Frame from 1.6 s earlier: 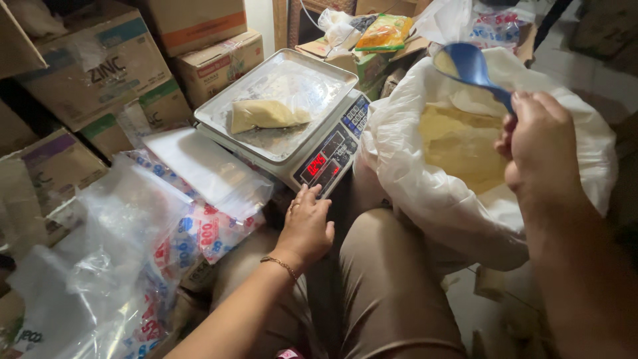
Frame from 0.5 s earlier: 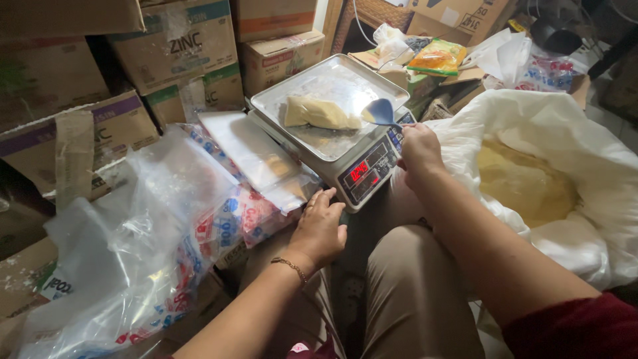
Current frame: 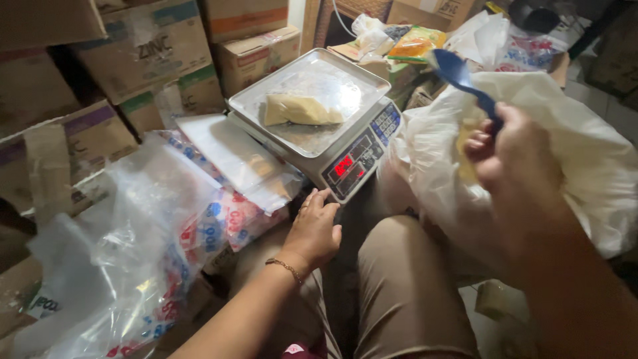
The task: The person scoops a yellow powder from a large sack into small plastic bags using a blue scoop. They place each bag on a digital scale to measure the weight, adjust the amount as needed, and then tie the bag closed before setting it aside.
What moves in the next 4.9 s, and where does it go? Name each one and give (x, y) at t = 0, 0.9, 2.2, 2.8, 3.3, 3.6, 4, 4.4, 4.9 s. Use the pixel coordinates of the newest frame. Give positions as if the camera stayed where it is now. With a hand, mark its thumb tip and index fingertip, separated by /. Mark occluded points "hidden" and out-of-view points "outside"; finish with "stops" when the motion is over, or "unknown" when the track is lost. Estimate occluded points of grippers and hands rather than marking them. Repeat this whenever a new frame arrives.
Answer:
small plastic bag of yellow powder: (299, 110) (299, 110) (352, 112) (445, 207) (455, 243) (457, 242) (453, 241) (456, 242) (442, 243)
left hand: (339, 229)/(337, 206) (347, 170)/(352, 154) (369, 39)/(365, 43) (436, 146)/(427, 154) (469, 201)/(447, 188) (482, 207)/(455, 181) (473, 208)/(452, 198) (487, 207)/(482, 199) (466, 253)/(468, 227)
right hand: (500, 104)/(495, 118) (497, 165)/(499, 158) (458, 111)/(447, 84) (509, 191)/(500, 184) (505, 218)/(506, 217) (518, 221)/(520, 212) (517, 220)/(520, 213) (475, 218)/(469, 206) (472, 195)/(464, 189)

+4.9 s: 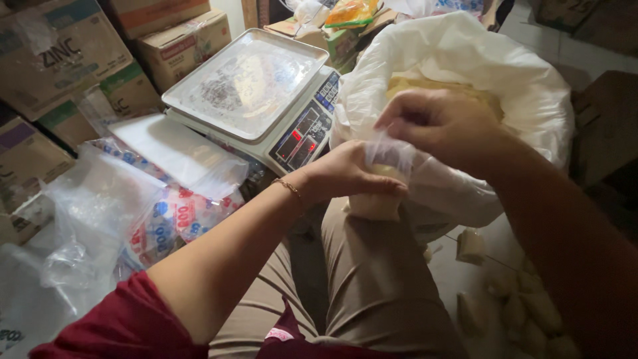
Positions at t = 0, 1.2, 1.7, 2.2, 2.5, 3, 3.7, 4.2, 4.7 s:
small plastic bag of yellow powder: (381, 187) (401, 172) (372, 197) (343, 147) (320, 149) (308, 157) (286, 171) (294, 179) (283, 188)
left hand: (398, 191)/(405, 167) (408, 180)/(405, 172) (386, 128)/(391, 131) (339, 133)/(339, 131) (310, 140)/(324, 134) (329, 166)/(342, 157) (301, 131)/(302, 93) (308, 133)/(324, 147) (300, 149)/(305, 161)
right hand: (393, 132)/(388, 129) (410, 145)/(408, 144) (387, 166)/(366, 143) (340, 130)/(320, 134) (299, 154)/(293, 143) (282, 163)/(281, 150) (295, 109)/(292, 121) (323, 100)/(318, 116) (311, 146)/(320, 141)

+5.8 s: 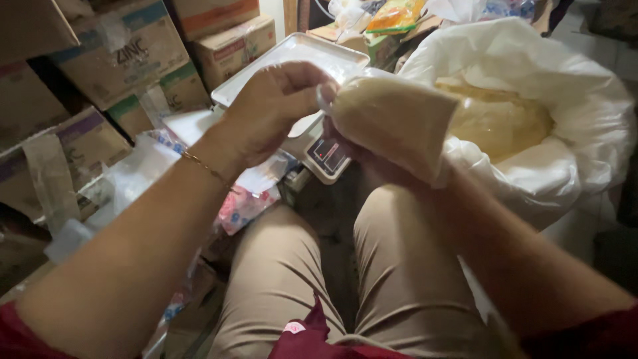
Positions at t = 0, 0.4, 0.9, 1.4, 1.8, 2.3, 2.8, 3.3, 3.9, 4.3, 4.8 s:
small plastic bag of yellow powder: (394, 120) (380, 199) (381, 199) (399, 213) stops
left hand: (330, 91)/(336, 93) (358, 148)/(360, 141) (368, 153)/(376, 155) (393, 172)/(392, 175) (393, 169)/(394, 167) (401, 172)/(404, 167) (402, 173)/(402, 169) (404, 180)/(399, 164) (404, 175)/(401, 162) (402, 173)/(392, 162) (402, 170)/(404, 173)
right hand: (339, 122)/(331, 124) (366, 146)/(357, 143) (388, 163)/(384, 160) (401, 173)/(408, 170) (402, 177)/(411, 163) (407, 181)/(414, 171) (410, 176)/(412, 167) (408, 182)/(408, 173) (415, 178)/(415, 167) (408, 184)/(416, 179) (405, 174)/(420, 175)

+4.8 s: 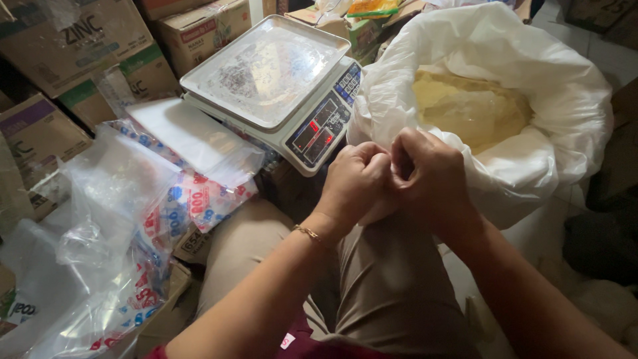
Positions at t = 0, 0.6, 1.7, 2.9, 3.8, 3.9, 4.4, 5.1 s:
small plastic bag of yellow powder: (383, 201) (389, 195) (395, 193) (420, 177) (559, 262) (569, 275) (613, 329) hidden
left hand: (385, 156)/(387, 159) (388, 171)/(389, 169) (400, 170)/(386, 157) (422, 202)/(411, 176) (538, 294)/(540, 254) (539, 303)/(542, 267) (547, 309)/(548, 288) (539, 267)/(540, 256)
right hand: (388, 161)/(404, 161) (395, 153)/(401, 161) (403, 151)/(401, 157) (434, 186)/(423, 166) (590, 263)/(560, 255) (599, 274)/(569, 268) (622, 310)/(603, 301) (580, 248)/(575, 236)

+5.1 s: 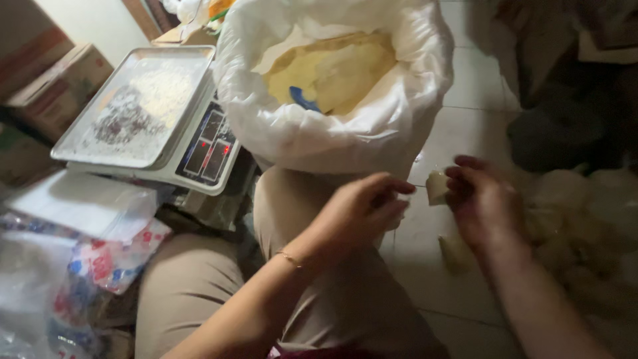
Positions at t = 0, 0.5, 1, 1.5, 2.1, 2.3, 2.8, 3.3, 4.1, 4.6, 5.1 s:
small clear plastic bag: hidden hidden (129, 211) (141, 211) (138, 218) (139, 208) (147, 207) (123, 194) (75, 192) (91, 177) (133, 139)
left hand: (403, 208)/(408, 196) (216, 208)/(215, 200) (152, 231)/(146, 222) (151, 226)/(137, 226) (136, 215)/(126, 217) (136, 212)/(129, 214) (143, 208)/(132, 213) (114, 188)/(108, 201) (24, 168)/(18, 158) (62, 172)/(36, 139) (90, 111)/(98, 107)
right hand: (466, 169)/(459, 159) (304, 184)/(293, 186) (273, 206)/(264, 208) (280, 205)/(269, 208) (224, 202)/(214, 205) (254, 165)/(243, 169) (219, 149)/(214, 154) (152, 178)/(151, 180) (113, 191)/(118, 191) (99, 162)/(117, 168) (149, 117)/(128, 99)

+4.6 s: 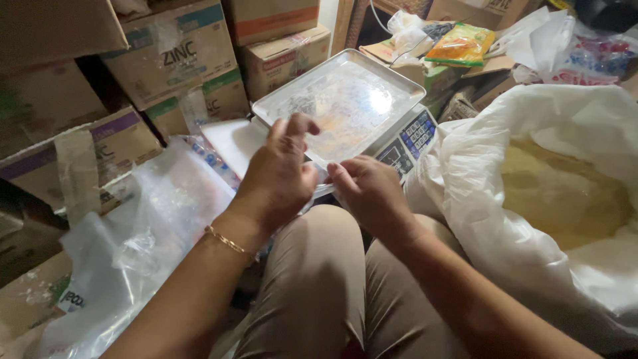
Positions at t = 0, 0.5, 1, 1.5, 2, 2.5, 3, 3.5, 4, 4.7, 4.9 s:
small clear plastic bag: (321, 179) (386, 176) (393, 167) (403, 168) (406, 164) (470, 89) (569, 162) (533, 187) (531, 193) (525, 191) (537, 181)
clear plastic scooping container: (566, 194) (566, 194) (566, 194) (594, 174) (547, 179) (524, 154) (599, 190) outside outside outside outside
left hand: (309, 166)/(313, 130) (379, 138)/(385, 138) (372, 142)/(397, 129) (381, 146)/(397, 135) (384, 140)/(398, 129) (434, 74)/(455, 55) (558, 108)/(581, 108) (536, 148)/(548, 145) (547, 164)/(545, 155) (540, 159)/(549, 143) (540, 156)/(548, 138)
right hand: (333, 169)/(334, 176) (410, 163)/(398, 135) (541, 195)/(569, 168) (596, 202)/outside (550, 201)/(602, 176) (505, 172)/(507, 177) (588, 195)/(576, 189) outside outside outside outside

